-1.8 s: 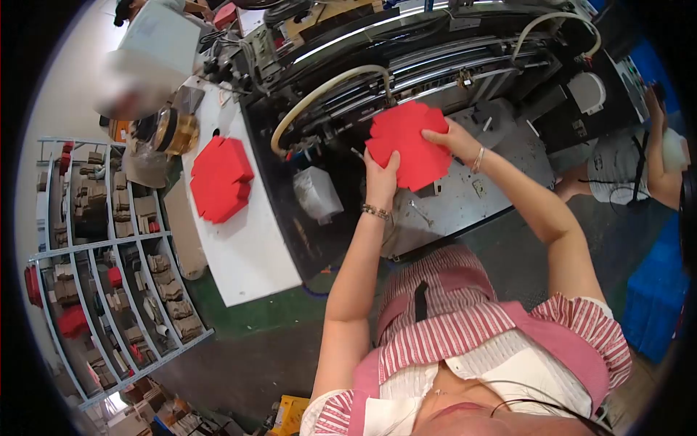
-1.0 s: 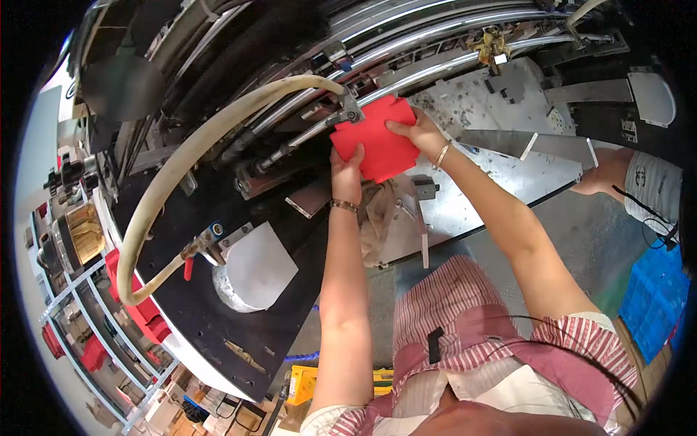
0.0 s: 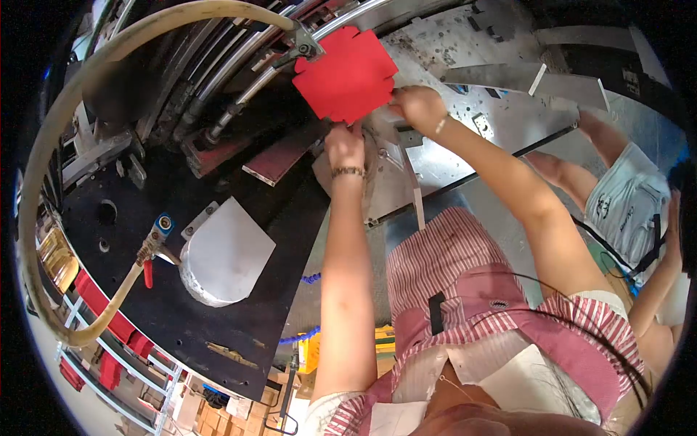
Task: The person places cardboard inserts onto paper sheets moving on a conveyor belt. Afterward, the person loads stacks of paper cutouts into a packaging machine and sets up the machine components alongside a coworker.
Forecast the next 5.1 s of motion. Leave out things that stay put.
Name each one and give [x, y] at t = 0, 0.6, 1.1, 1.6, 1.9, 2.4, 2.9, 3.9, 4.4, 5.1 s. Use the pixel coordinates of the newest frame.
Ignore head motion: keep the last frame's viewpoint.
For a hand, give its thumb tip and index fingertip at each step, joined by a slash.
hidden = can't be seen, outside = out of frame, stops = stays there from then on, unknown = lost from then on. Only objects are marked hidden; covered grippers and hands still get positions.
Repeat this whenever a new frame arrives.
stack of red paper cutouts: [111, 316] [111, 316] [111, 316] [111, 316] [111, 316] [162, 389] [354, 276] [346, 72] stops
left hand: [356, 119]/[346, 126] [351, 120]/[342, 128] [349, 143]/[334, 140] outside/[311, 430] [117, 326]/[112, 309] [155, 388]/[137, 356] [306, 286]/[290, 247] [317, 88]/[305, 68] [323, 133]/[306, 121] [354, 132]/[347, 135]
right hand: [393, 104]/[398, 100] [402, 100]/[405, 101] [407, 109]/[419, 104] [320, 378]/[294, 355] [129, 368]/[121, 313] [178, 420]/[160, 394] [407, 288]/[400, 243] [368, 59]/[371, 46] [420, 72]/[422, 54] [404, 106]/[409, 96]

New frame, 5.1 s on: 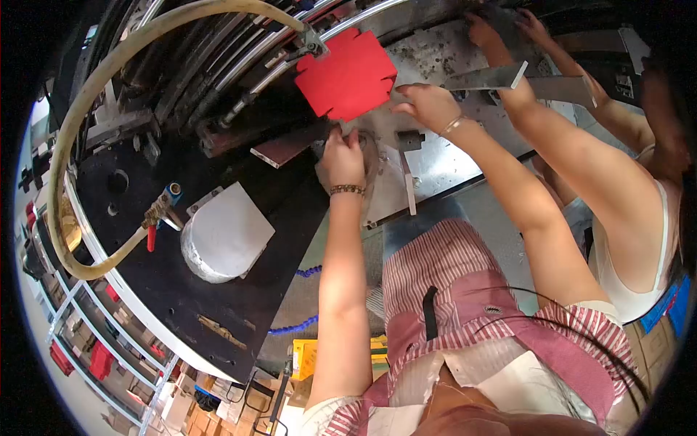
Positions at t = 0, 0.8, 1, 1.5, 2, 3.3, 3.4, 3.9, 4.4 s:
red-stained metal guide plate: [286, 146] [296, 161] [353, 161] [317, 158] [329, 155] [318, 151] stops
metal guide plate with blue magnetic base: [485, 78] [476, 95] [437, 115] [425, 101] [430, 109] [418, 121] [421, 122] [425, 121] [430, 115]
left hand: [352, 130]/[346, 133] [340, 139]/[332, 134] [356, 131]/[350, 125] [359, 135]/[353, 129] [354, 129]/[348, 122] [398, 104]/[391, 92] [401, 104]/[389, 89] [382, 98]/[383, 90] [371, 100]/[380, 93]
right hand: [398, 107]/[404, 99] [435, 97]/[441, 78] [415, 105]/[407, 92] [409, 99]/[398, 88] [395, 96]/[388, 85] [409, 99]/[401, 77] [408, 99]/[401, 78] [407, 96]/[400, 78] [408, 93]/[395, 63]

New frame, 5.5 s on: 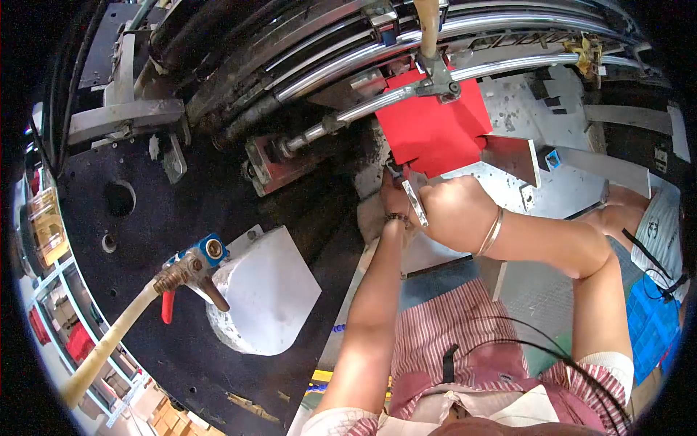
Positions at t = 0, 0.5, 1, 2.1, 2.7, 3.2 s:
metal guide plate with blue magnetic base: [512, 158] [512, 158] [512, 158] [468, 155] [449, 159] [448, 164]
metal guide plate with dark base: [491, 276] [491, 276] [491, 276] [485, 204] [486, 199] [454, 203]
left hand: [406, 167]/[398, 161] [396, 165]/[392, 160] [392, 170]/[395, 160] [449, 177]/[444, 167] [454, 174]/[443, 169] [436, 185]/[430, 169]
right hand: [415, 215]/[434, 208] [415, 214]/[431, 205] [420, 214]/[430, 207] [436, 172]/[447, 157] [462, 162]/[458, 176] [458, 173]/[457, 172]

